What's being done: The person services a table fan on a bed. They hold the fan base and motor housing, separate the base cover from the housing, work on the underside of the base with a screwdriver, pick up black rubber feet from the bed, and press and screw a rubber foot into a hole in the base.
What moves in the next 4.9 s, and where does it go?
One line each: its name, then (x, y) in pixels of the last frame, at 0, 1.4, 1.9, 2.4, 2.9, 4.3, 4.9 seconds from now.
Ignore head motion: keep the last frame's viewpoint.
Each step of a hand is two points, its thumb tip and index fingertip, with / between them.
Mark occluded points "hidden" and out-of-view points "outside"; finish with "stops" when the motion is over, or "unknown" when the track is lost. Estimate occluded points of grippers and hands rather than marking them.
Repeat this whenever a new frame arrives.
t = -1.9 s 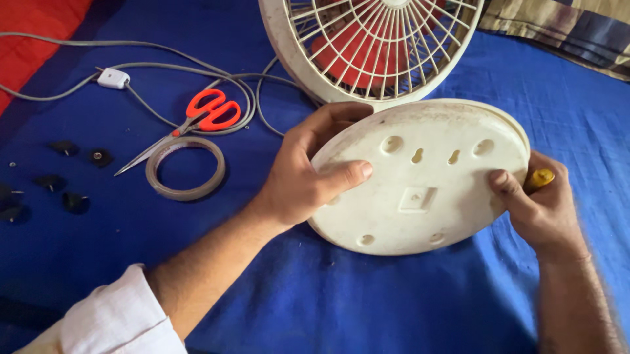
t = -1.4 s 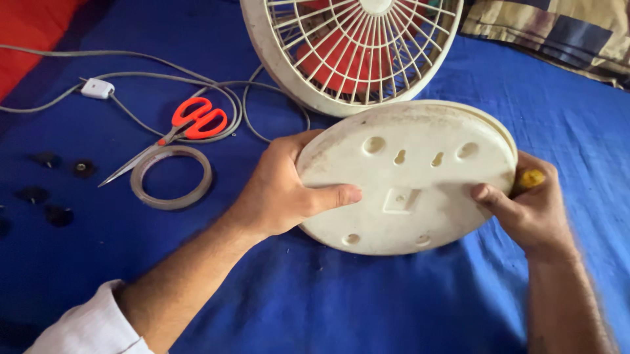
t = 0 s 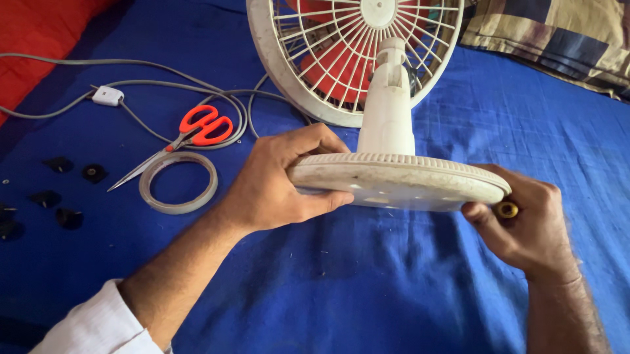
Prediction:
round white base cover plate: (399, 187) (400, 191) (378, 175) (389, 195) (403, 201) (396, 170) (408, 168)
white fan base housing with neck: (389, 143) (385, 144) (370, 120) (369, 134) (361, 139) (391, 110) (386, 103)
yellow screwdriver: (507, 209) (509, 218) (489, 214) (469, 240) (469, 236) (541, 204) (526, 198)
left hand: (349, 198)/(345, 160) (362, 200)/(358, 149) (332, 178)/(327, 123) (364, 209)/(370, 143) (369, 218)/(380, 159) (346, 162)/(340, 113) (357, 167)/(349, 90)
right hand: (452, 203)/(463, 177) (448, 209)/(467, 187) (432, 206)/(440, 183) (417, 219)/(430, 187) (427, 214)/(437, 186) (481, 190)/(481, 176) (486, 171)/(489, 151)

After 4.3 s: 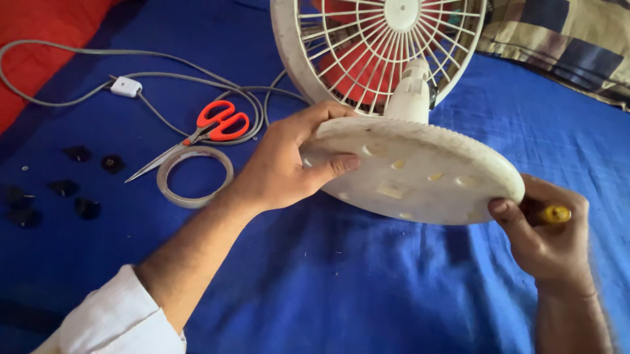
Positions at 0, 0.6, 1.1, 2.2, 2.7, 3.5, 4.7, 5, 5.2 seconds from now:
round white base cover plate: (409, 174) (423, 172) (427, 175) (424, 180) (415, 183) (420, 182) (408, 196) stops
white fan base housing with neck: (408, 113) (404, 106) (406, 112) (405, 111) (409, 118) (413, 114) (426, 120) hidden hidden
yellow screwdriver: (553, 214) (539, 207) (555, 213) (529, 212) (532, 225) (546, 228) (534, 235) (526, 230) (530, 228)
left hand: (363, 164)/(359, 115) (373, 169)/(371, 92) (371, 182)/(371, 91) (372, 173)/(374, 119) (366, 180)/(362, 132) (366, 180)/(367, 128) (361, 179)/(362, 117) (373, 179)/(373, 109) (373, 179)/(373, 109)
right hand: (493, 197)/(492, 183) (499, 179)/(503, 159) (511, 182)/(520, 152) (477, 218)/(491, 180) (471, 216)/(493, 177) (476, 215)/(505, 187) (491, 200)/(503, 205) (484, 201)/(498, 175) (487, 200)/(492, 185)

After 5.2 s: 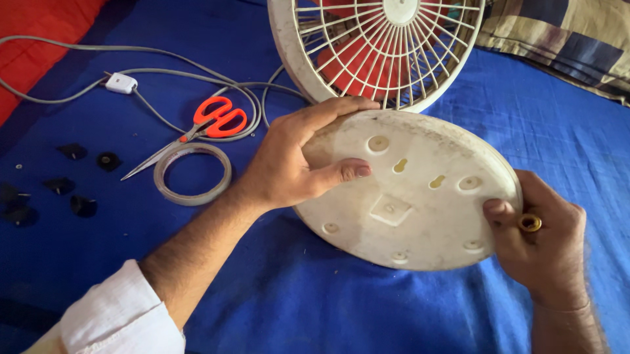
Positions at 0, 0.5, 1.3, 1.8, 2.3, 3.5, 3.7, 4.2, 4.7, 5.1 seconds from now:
round white base cover plate: (406, 191) (395, 182) (422, 174) (424, 176) (424, 170) (426, 203) (431, 214) (424, 176) (439, 168) (447, 179)
white fan base housing with neck: hidden hidden hidden hidden hidden (407, 149) (413, 170) (430, 98) (413, 119) (401, 134)
yellow screwdriver: (530, 223) (512, 212) (551, 206) (553, 205) (550, 201) (548, 253) (562, 256) (558, 223) (556, 202) (549, 223)
left hand: (372, 175)/(372, 104) (365, 160)/(360, 98) (364, 151)/(358, 119) (369, 157)/(362, 125) (365, 141)/(369, 115) (379, 208)/(387, 156) (386, 225)/(405, 175) (363, 148)/(354, 123) (385, 179)/(375, 129) (396, 189)/(385, 132)
right hand: (486, 195)/(491, 180) (463, 211)/(465, 200) (511, 194)/(498, 192) (522, 183)/(499, 183) (525, 173)/(518, 173) (472, 227)/(536, 208) (475, 225)/(547, 208) (492, 201)/(520, 185) (514, 181)/(519, 175) (511, 209)/(528, 184)

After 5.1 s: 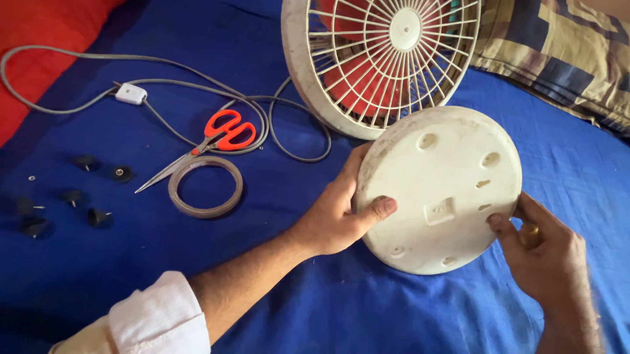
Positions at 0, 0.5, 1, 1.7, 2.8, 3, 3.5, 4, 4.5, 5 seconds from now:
round white base cover plate: (440, 192) (453, 194) (451, 193) (472, 188) (486, 181) (446, 175) (467, 213) (453, 216) (457, 219) (443, 216)
white fan base housing with neck: (398, 149) (385, 163) (388, 152) (409, 174) (406, 157) hidden hidden hidden hidden hidden
yellow screwdriver: (530, 233) (538, 227) (537, 229) (513, 238) (534, 239) (507, 244) (559, 277) (550, 275) (582, 270) (558, 251)
left hand: (397, 203)/(385, 147) (409, 217)/(390, 149) (413, 235)/(400, 182) (442, 276)/(430, 182) (417, 247)/(413, 157) (396, 185)/(380, 140) (402, 208)/(399, 162) (386, 197)/(392, 165) (391, 203)/(398, 171) (375, 202)/(396, 160)
right hand: (496, 220)/(512, 197) (506, 210)/(518, 184) (501, 212)/(501, 197) (496, 229)/(485, 211) (495, 237)/(490, 221) (466, 247)/(470, 225) (535, 243)/(515, 238) (516, 241)/(504, 247) (542, 232)/(529, 238) (516, 221)/(515, 220)

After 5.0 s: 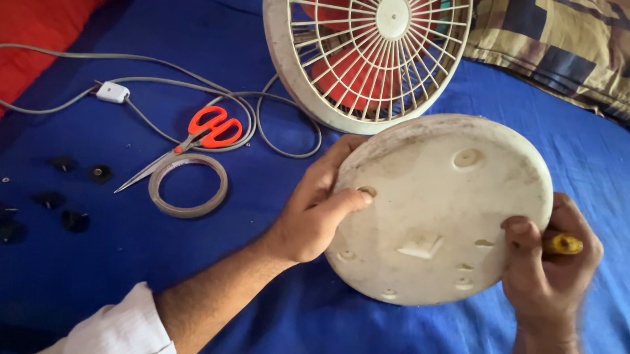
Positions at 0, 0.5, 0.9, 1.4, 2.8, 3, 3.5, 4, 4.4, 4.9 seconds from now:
round white base cover plate: (439, 210) (428, 206) (435, 208) (409, 218) (419, 199) (426, 206) (467, 277) (476, 323) (477, 329) (454, 303)
white fan base housing with neck: hidden hidden hidden hidden (373, 149) (390, 164) (435, 227) (445, 244) (451, 248) (417, 214)
yellow screwdriver: (562, 245) (549, 238) (577, 255) hidden (518, 233) (506, 256) (506, 319) (506, 342) (508, 351) outside
left hand: (366, 197)/(387, 152) (362, 186)/(377, 142) (359, 200)/(387, 135) (373, 192)/(367, 164) (391, 206)/(366, 168) (404, 227)/(379, 185) (412, 286)/(409, 242) (406, 309)/(409, 277) (408, 326)/(418, 277) (387, 315)/(429, 229)
right hand: (517, 213)/(516, 213) (527, 212)/(495, 201) (524, 211)/(517, 205) (525, 145)/(519, 145) (501, 241)/(508, 195) (506, 260)/(518, 232) (535, 318)/(502, 315) (513, 343)/(518, 320) (499, 338)/(510, 332) (472, 347)/(491, 339)

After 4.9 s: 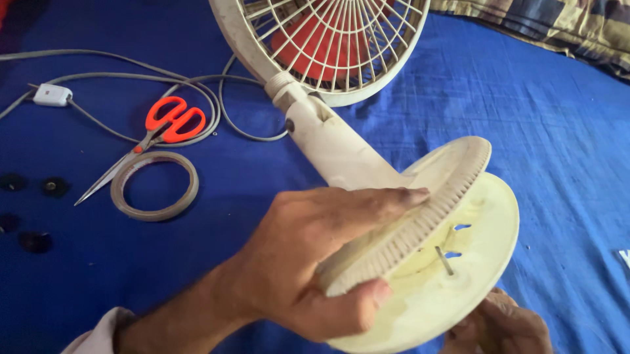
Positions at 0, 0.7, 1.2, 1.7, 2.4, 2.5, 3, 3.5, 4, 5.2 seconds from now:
round white base cover plate: (438, 270) (428, 258) (431, 261) (433, 264) (434, 262) (434, 263) (433, 255) (433, 230) (458, 245) (374, 172)
white fan base housing with neck: (394, 187) (394, 181) (395, 184) (400, 187) (400, 189) (400, 189) (396, 183) (382, 179) (401, 189) (346, 103)
yellow screwdriver: (474, 315) (482, 309) (484, 314) (482, 316) (478, 310) (478, 310) (464, 293) (456, 303) (459, 308) (365, 237)
left hand: (375, 290)/(407, 200) (359, 279)/(394, 193) (364, 284)/(398, 204) (367, 288)/(404, 208) (396, 322)/(410, 203) (396, 319)/(412, 203) (386, 306)/(409, 197) (399, 271)/(403, 187) (404, 265)/(414, 203) (330, 170)/(329, 112)
right hand: (463, 301)/(480, 291) (475, 290)/(487, 273) (472, 293)/(481, 277) (472, 297)/(475, 278) (474, 299)/(479, 285) (476, 298)/(482, 286) (486, 300)/(476, 286) (517, 252)/(519, 206) (458, 204)/(473, 148) (454, 165)/(448, 142)

